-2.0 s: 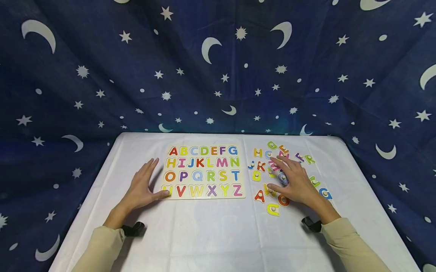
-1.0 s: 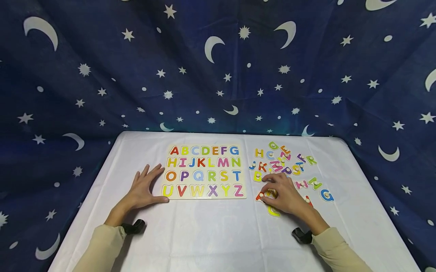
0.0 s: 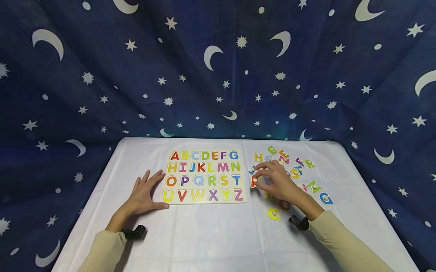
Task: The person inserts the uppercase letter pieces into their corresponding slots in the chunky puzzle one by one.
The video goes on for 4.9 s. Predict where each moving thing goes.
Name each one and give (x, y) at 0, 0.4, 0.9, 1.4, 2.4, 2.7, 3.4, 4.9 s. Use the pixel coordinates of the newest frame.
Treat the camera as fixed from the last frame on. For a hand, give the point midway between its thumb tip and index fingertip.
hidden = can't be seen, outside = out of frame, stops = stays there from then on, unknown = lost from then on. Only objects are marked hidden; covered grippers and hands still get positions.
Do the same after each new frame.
red letter A piece: (254, 182) (228, 159) (190, 154) (175, 156) stops
right hand: (256, 183) (230, 162) (192, 155) (177, 153) (174, 157) (174, 155) (198, 148) (327, 162)

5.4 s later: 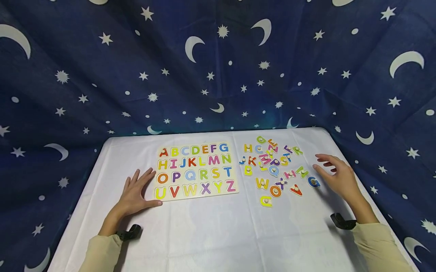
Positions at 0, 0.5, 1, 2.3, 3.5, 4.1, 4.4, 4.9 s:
yellow letter B piece: (249, 170) (249, 170) (249, 170) (249, 170) (248, 171) (246, 171) (242, 163) (211, 148)
right hand: (318, 161) (311, 164) (305, 159) (301, 155) (250, 172) (249, 171) (244, 162) (212, 147)

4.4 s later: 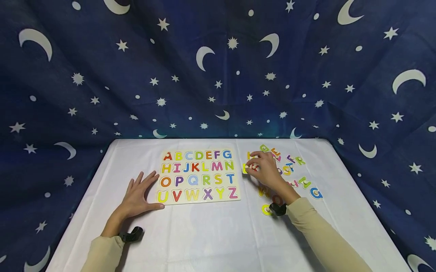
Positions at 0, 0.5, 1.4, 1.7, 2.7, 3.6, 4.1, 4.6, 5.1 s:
yellow letter B piece: (246, 169) (216, 153) (179, 156) stops
right hand: (247, 169) (217, 152) (180, 154) (178, 155) (196, 141) (244, 143) (259, 153) (264, 157) (264, 158)

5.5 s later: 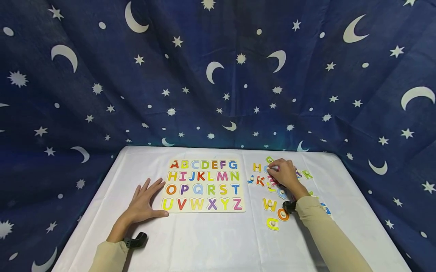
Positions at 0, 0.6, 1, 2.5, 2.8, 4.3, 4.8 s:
light blue letter C piece: (268, 168) (266, 167) (259, 161) (195, 164) stops
right hand: (271, 170) (270, 166) (262, 161) (197, 163) (195, 164) (195, 165) (203, 159)

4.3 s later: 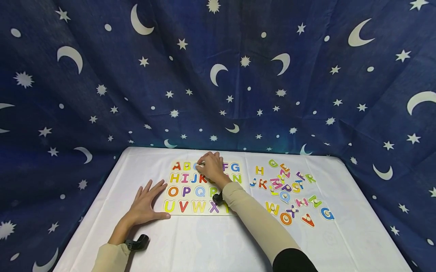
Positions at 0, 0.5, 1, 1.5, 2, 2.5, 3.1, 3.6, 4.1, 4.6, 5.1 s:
green letter D piece: (273, 163) (273, 163) (273, 163) (273, 163) (273, 163) (274, 162) (275, 161) (265, 156) (237, 157) (213, 162) (207, 166)
right hand: (198, 166) (205, 161) (239, 152) (270, 156) (275, 164) (276, 163) (278, 161) (268, 156) (239, 156) (215, 162) (208, 168)

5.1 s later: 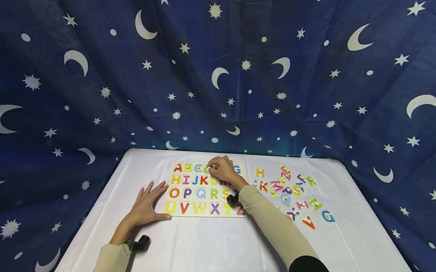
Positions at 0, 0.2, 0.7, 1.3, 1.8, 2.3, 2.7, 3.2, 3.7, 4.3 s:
right hand: (209, 169) (208, 170) (208, 170) (208, 168) (209, 168) (208, 169) (214, 163) (252, 156) (283, 165) (288, 170)

